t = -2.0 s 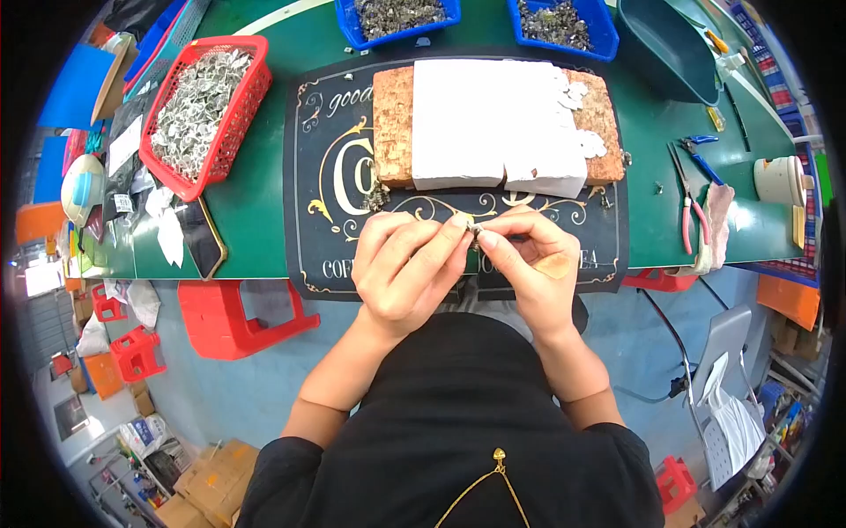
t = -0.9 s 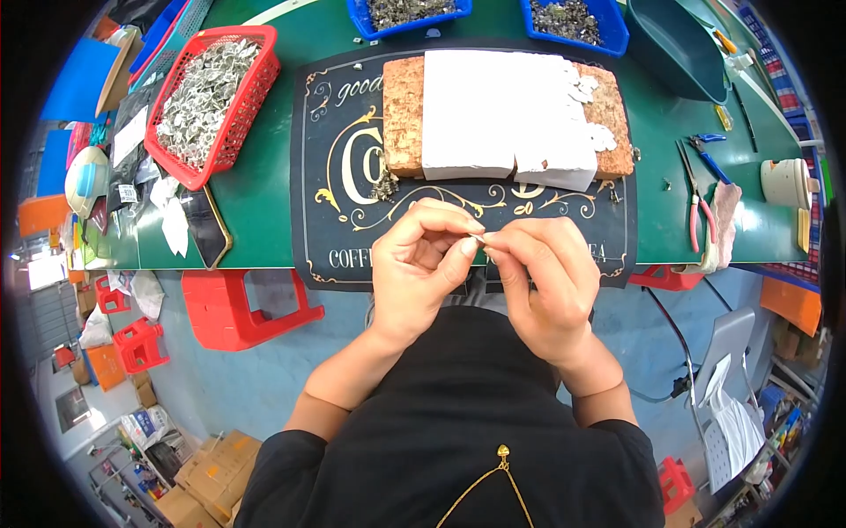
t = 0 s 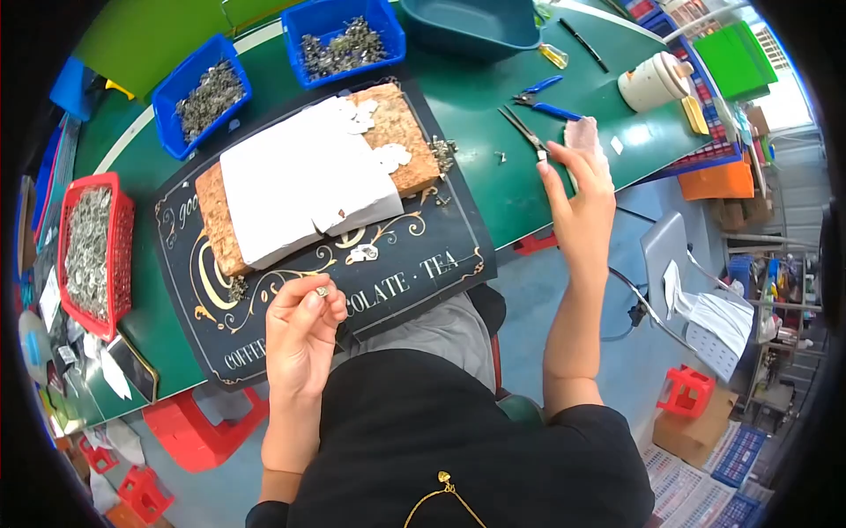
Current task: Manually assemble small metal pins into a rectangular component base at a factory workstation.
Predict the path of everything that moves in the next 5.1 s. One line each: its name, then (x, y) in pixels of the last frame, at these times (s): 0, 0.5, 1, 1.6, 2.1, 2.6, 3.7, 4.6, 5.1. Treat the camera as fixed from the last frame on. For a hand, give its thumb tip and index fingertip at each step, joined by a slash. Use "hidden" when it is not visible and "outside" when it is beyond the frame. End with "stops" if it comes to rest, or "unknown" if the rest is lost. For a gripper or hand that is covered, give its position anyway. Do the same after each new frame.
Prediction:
pink-handled pliers: (542, 153) (508, 265) (439, 309) (445, 311) (538, 164) stops
flat silver base plate: (361, 253) (361, 253) (361, 253) (361, 253) (361, 253) (358, 260) (319, 299) (268, 263) (263, 258)
small metal pin fitting: (321, 292) (351, 275) (347, 282) (352, 287) (338, 283) (340, 283) (338, 295) hidden hidden
left hand: (310, 297)/(320, 277) (340, 283)/(347, 266) (338, 289)/(342, 269) (347, 292)/(351, 275) (330, 290)/(329, 269) (335, 292)/(330, 274) (331, 303)/(323, 280) (295, 257)/(263, 229) (290, 246)/(267, 221)
right hand: (539, 170)/(545, 153) (503, 274)/(501, 241) (439, 319)/(438, 295) (438, 321)/(434, 302) (535, 169)/(548, 150) (393, 256)/(386, 237) (356, 299)/(359, 302) (316, 251)/(308, 245) (310, 240)/(301, 234)

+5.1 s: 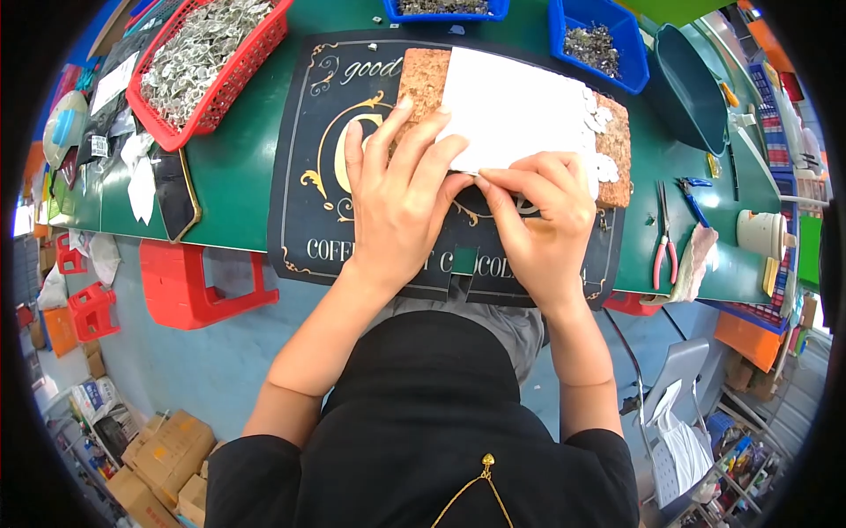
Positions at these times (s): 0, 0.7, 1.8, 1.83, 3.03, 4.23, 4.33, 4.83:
flat silver base plate: hidden hidden hidden hidden (523, 233) (503, 246) (508, 240) (490, 183)
small metal pin fitting: hidden hidden (596, 241) (594, 242) (530, 239) (507, 250) (511, 244) hidden
left hand: (458, 176)/(459, 140) (203, 97)/(197, 80) (553, 146)/(574, 136) (547, 149)/(568, 138) (503, 244)/(512, 222) (498, 244)/(497, 231) (502, 251)/(495, 232) (475, 184)/(485, 128)
right hand: (491, 185)/(493, 175) (615, 236)/(622, 221) (594, 248)/(603, 216) (592, 248)/(601, 215) (523, 242)/(541, 237) (496, 264)/(509, 241) (502, 253)/(515, 240) (506, 194)/(507, 188)

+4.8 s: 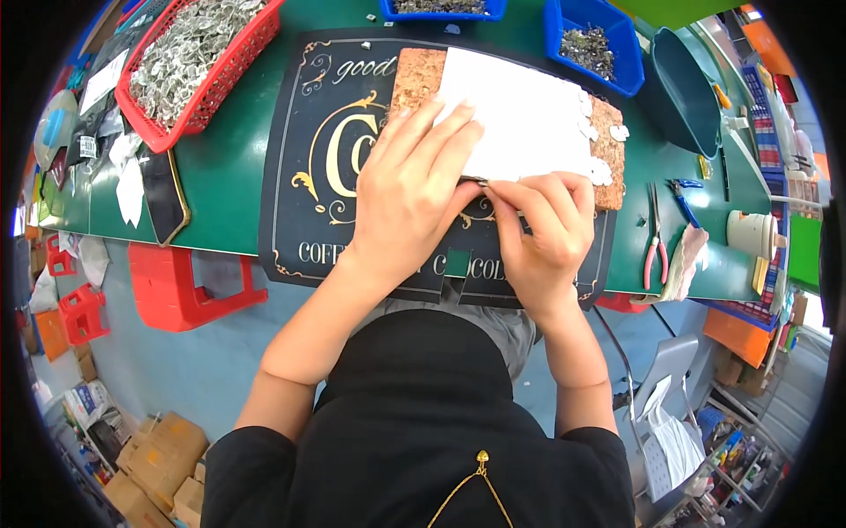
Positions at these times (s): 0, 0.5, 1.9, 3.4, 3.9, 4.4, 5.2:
flat silver base plate: (482, 183) (485, 194) (442, 221) (454, 177) (458, 178) (460, 175) (480, 223)
small metal pin fitting: hidden hidden (432, 226) (452, 180) hidden hidden hidden
left hand: (467, 184)/(478, 128) (369, 165)/(365, 141) (423, 232)/(416, 216) (446, 185)/(438, 146) (443, 181)/(442, 145) (449, 176)/(443, 145) (470, 234)/(463, 208)
right hand: (498, 194)/(500, 188) (497, 209)/(502, 197) (454, 238)/(453, 221) (474, 194)/(479, 179) (477, 194)/(479, 179) (482, 184)/(485, 172) (483, 235)/(490, 214)

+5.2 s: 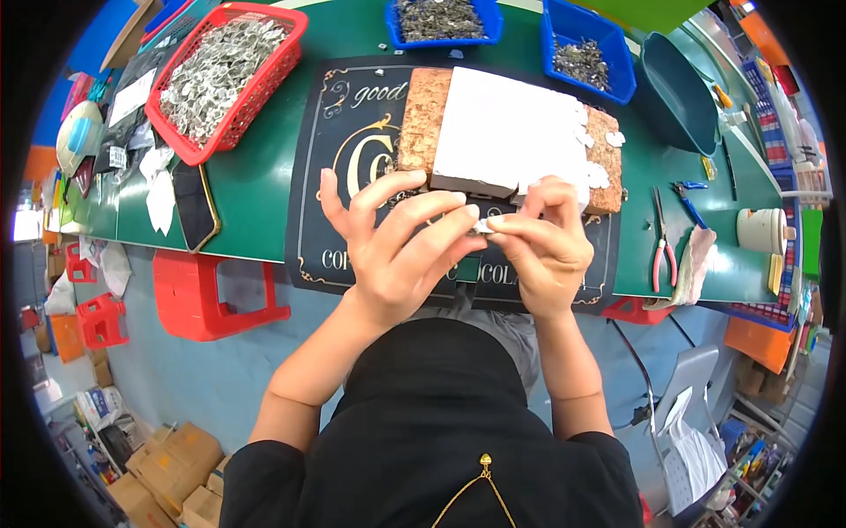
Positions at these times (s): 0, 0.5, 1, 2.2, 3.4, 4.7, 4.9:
flat silver base plate: hidden hidden hidden (510, 219) (516, 222) (499, 234) (498, 227)
small metal pin fitting: hidden hidden hidden (538, 227) (524, 228) (504, 238) hidden
left hand: (474, 238)/(465, 213) (190, 114)/(181, 110) (577, 185)/(586, 165) (507, 222)/(511, 207) (506, 235)/(501, 219) (494, 245)/(492, 229) (478, 232)/(482, 209)
right hand: (487, 239)/(492, 219) (653, 226)/(659, 214) (626, 201)/(631, 196) (536, 233)/(543, 208) (519, 236)/(531, 223) (497, 255)/(508, 232) (503, 237)/(511, 224)

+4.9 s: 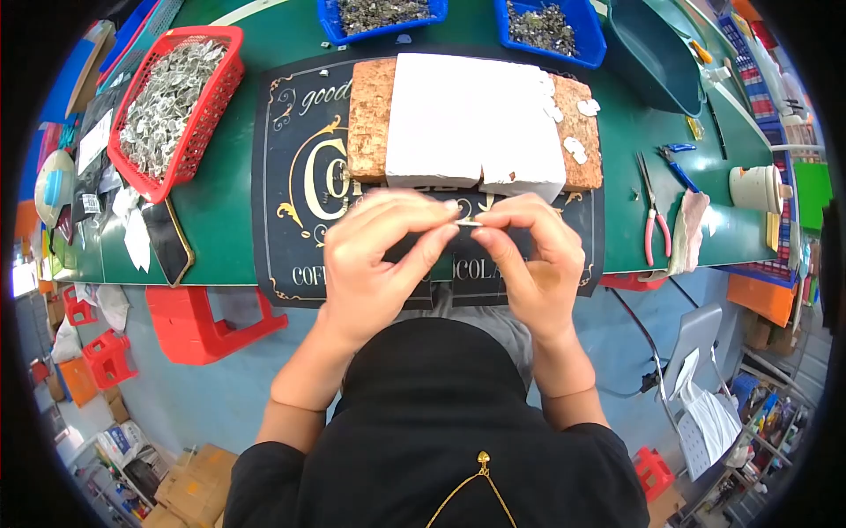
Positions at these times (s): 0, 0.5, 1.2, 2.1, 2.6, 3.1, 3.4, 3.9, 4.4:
flat silver base plate: (468, 223) (445, 180) (422, 228) (400, 219) (400, 221) (411, 225) (432, 223) (433, 177) (432, 175)
small metal pin fitting: hidden hidden hidden (388, 223) (396, 228) (416, 228) (429, 228) hidden hidden
left hand: (447, 232)/(447, 207) (434, 185)/(442, 129) (331, 205)/(325, 188) (384, 224)/(387, 220) (392, 233)/(394, 214) (411, 235)/(404, 222) (429, 245)/(422, 219) (423, 185)/(412, 148) (425, 181)/(413, 146)
right hand: (476, 233)/(483, 218) (463, 186)/(466, 181) (432, 237)/(427, 219) (411, 236)/(411, 216) (415, 239)/(415, 227) (424, 246)/(421, 226) (444, 239)/(446, 221) (456, 187)/(456, 174) (458, 179)/(459, 170)

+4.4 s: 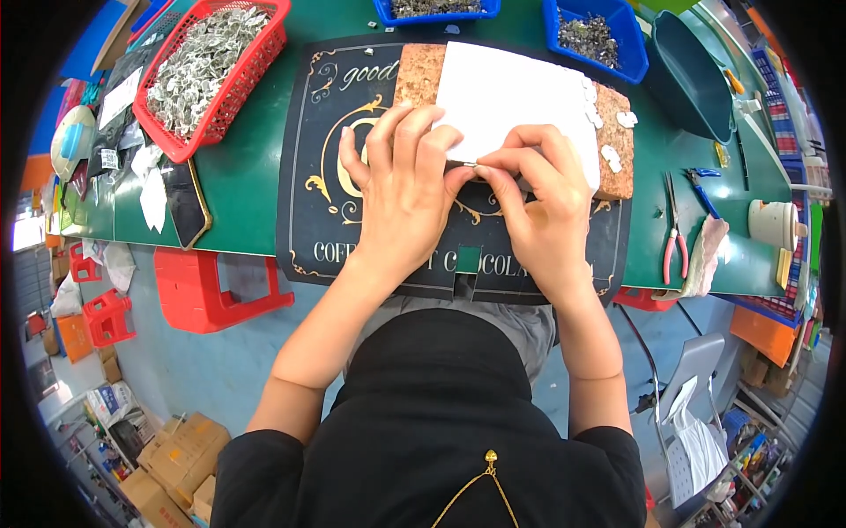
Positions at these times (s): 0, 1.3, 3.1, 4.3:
small metal pin fitting: hidden hidden (532, 233) (524, 251)
left hand: (459, 170)/(454, 133) (539, 171)/(560, 136) (518, 228)/(521, 217) (507, 241)/(507, 223)
right hand: (494, 171)/(497, 162) (619, 216)/(628, 210) (516, 242)/(536, 220) (506, 244)/(521, 220)

